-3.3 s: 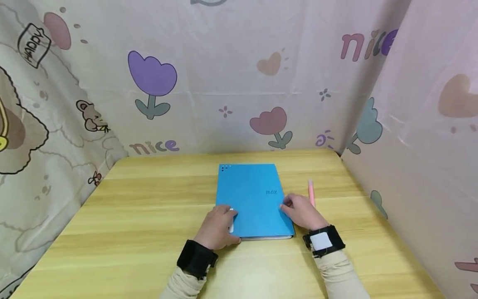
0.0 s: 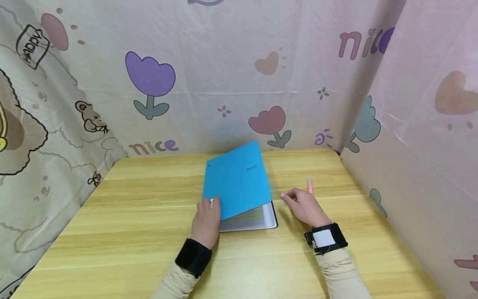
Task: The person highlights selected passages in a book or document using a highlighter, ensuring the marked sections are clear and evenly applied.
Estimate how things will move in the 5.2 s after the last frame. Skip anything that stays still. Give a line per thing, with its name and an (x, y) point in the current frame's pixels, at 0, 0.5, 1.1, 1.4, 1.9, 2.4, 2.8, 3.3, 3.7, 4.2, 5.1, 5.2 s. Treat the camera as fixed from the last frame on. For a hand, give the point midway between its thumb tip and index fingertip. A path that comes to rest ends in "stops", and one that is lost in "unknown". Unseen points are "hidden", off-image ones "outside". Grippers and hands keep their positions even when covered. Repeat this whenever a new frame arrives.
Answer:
blue folder with printed pages: (238, 190) (238, 195) (238, 192) (242, 204) (229, 208) (226, 214) stops
left hand: (209, 210) (214, 217) (212, 211) (203, 213) (184, 217) (175, 219) (214, 234) (213, 241) (222, 243) (226, 246) (223, 242) (223, 242)

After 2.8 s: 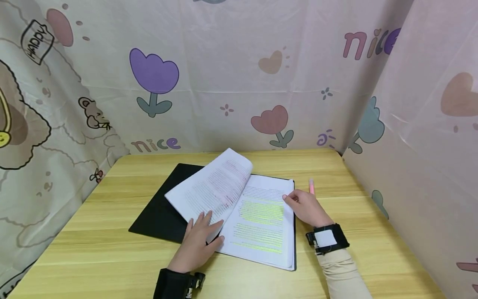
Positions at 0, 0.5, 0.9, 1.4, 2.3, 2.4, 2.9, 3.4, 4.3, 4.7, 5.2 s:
left hand: (216, 232) (215, 240) (223, 242) (228, 245) (225, 241) (225, 241) (225, 242) (215, 241) (236, 243) (235, 240) (233, 238)
right hand: (281, 200) (282, 201) (282, 201) (283, 202) (282, 202) (282, 202) (282, 202) (282, 202) (285, 201) (296, 199) (308, 202)

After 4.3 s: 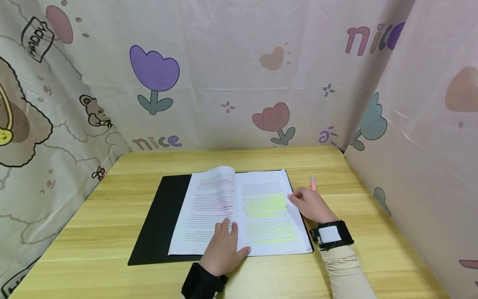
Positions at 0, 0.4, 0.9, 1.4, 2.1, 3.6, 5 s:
pink highlighter: (314, 187) (314, 187) (314, 187) (314, 191) (305, 184) (266, 227) (303, 185)
translucent highlighter cap: (313, 179) (313, 179) (313, 179) (312, 179) (298, 174) (245, 230) hidden
left hand: (237, 240) (236, 237) (234, 235) (234, 237) (236, 235) (247, 233) unknown
right hand: (286, 199) (298, 197) (309, 200) (310, 205) (305, 191) (280, 229) (309, 192)

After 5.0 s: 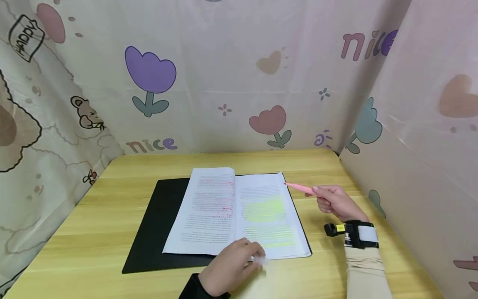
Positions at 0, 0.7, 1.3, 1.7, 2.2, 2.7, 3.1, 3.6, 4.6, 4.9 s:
pink highlighter: (302, 189) (284, 197) (292, 185) (293, 183) (291, 186) (288, 185) (276, 181) (251, 160) (229, 167) (227, 168)
right hand: (307, 194) (289, 200) (291, 184) (293, 182) (292, 183) (289, 184) (275, 180) (248, 158) (222, 168) (220, 170)

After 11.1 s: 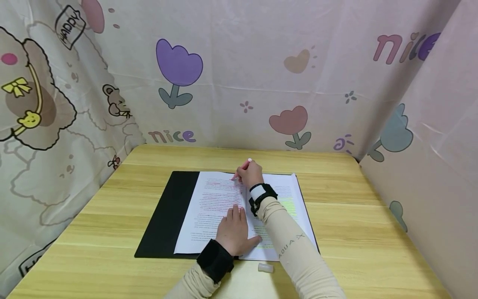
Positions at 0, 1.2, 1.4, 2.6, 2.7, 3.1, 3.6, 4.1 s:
pink highlighter: (242, 169) (243, 169) (245, 169) (241, 166) (241, 166) (243, 166) (245, 165) (235, 162)

